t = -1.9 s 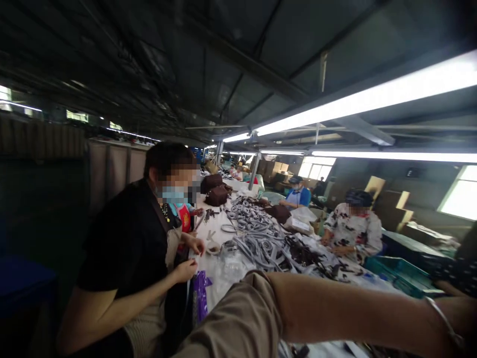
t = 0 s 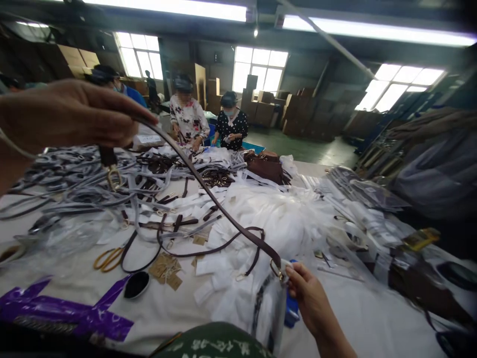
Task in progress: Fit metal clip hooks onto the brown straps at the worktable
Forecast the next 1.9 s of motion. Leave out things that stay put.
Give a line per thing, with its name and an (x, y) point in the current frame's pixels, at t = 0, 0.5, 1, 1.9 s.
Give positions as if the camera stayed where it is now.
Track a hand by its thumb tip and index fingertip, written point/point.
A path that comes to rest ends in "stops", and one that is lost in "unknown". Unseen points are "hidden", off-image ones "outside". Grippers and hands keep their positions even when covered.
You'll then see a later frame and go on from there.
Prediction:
brown strap with metal clip hooks: (216, 202) (372, 186) hidden outside
translucent plastic sleeve: (268, 313) (277, 344) outside outside
right hand: (287, 268)/(288, 272) (310, 306)/(309, 311) unknown

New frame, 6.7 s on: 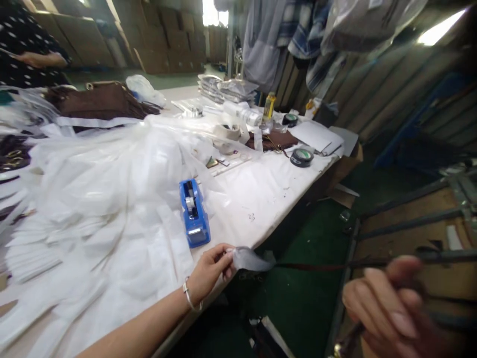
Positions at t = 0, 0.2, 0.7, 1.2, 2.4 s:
brown strap with metal clip hooks: (313, 266) (235, 253) outside outside outside
translucent plastic sleeve: (252, 261) (211, 275) outside outside outside
left hand: (234, 251)/(236, 257) (200, 268)/(208, 274) outside outside outside
right hand: (389, 291)/(377, 259) (247, 292)/(247, 254) outside outside outside

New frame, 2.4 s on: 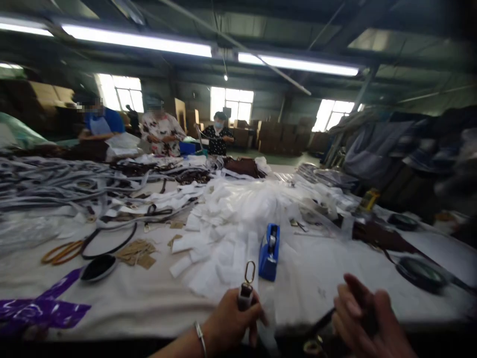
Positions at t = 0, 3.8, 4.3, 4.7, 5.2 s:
brown strap with metal clip hooks: (279, 343) outside (356, 298) (316, 249) (250, 274)
translucent plastic sleeve: (266, 333) outside (280, 319) (246, 316) (224, 314)
left hand: (268, 308)/(263, 312) (294, 345)/(295, 357) (289, 298)/(297, 305) (259, 275)/(270, 286) (229, 286)/(238, 298)

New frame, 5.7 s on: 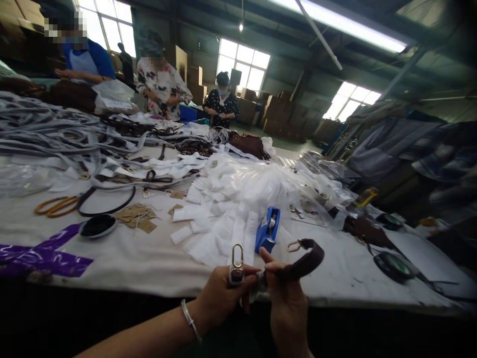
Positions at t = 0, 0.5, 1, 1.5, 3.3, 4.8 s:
brown strap with metal clip hooks: (283, 272) (268, 268) (260, 271) (244, 275) (188, 248) (176, 293)
translucent plastic sleeve: (257, 284) (245, 298) hidden hidden (169, 299) (190, 298)
left hand: (259, 276)/(262, 275) (252, 269)/(252, 279) (240, 288)/(233, 294) (243, 276)/(239, 286) (153, 256)/(174, 268) (193, 276)/(191, 270)
right hand: (267, 275)/(264, 269) (271, 263)/(259, 256) unknown

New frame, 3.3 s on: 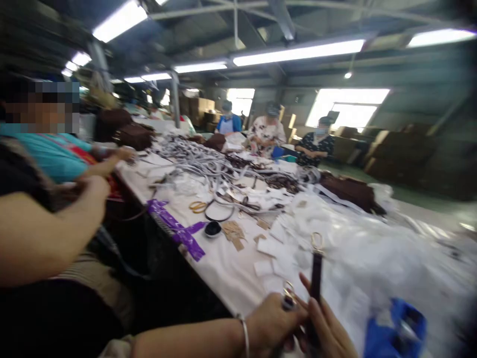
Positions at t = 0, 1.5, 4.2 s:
brown strap with metal clip hooks: (313, 298) (298, 342) hidden
translucent plastic sleeve: (292, 343) outside hidden
left hand: (293, 288)/(298, 311) (322, 338)/(315, 328) unknown
right hand: (312, 311)/(307, 288) (323, 329)/(317, 331) unknown

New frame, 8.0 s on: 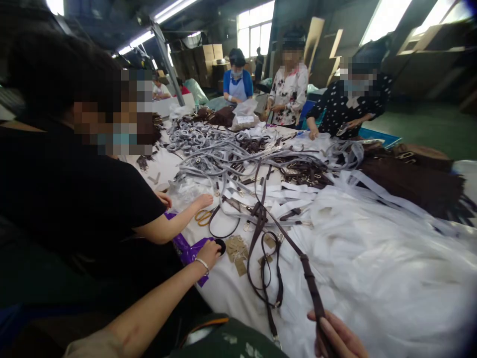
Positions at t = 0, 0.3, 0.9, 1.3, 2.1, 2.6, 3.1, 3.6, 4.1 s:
brown strap with metal clip hooks: hidden (290, 278) (299, 275) (297, 272) (253, 283) (256, 290) (250, 284) (259, 276) (266, 275)

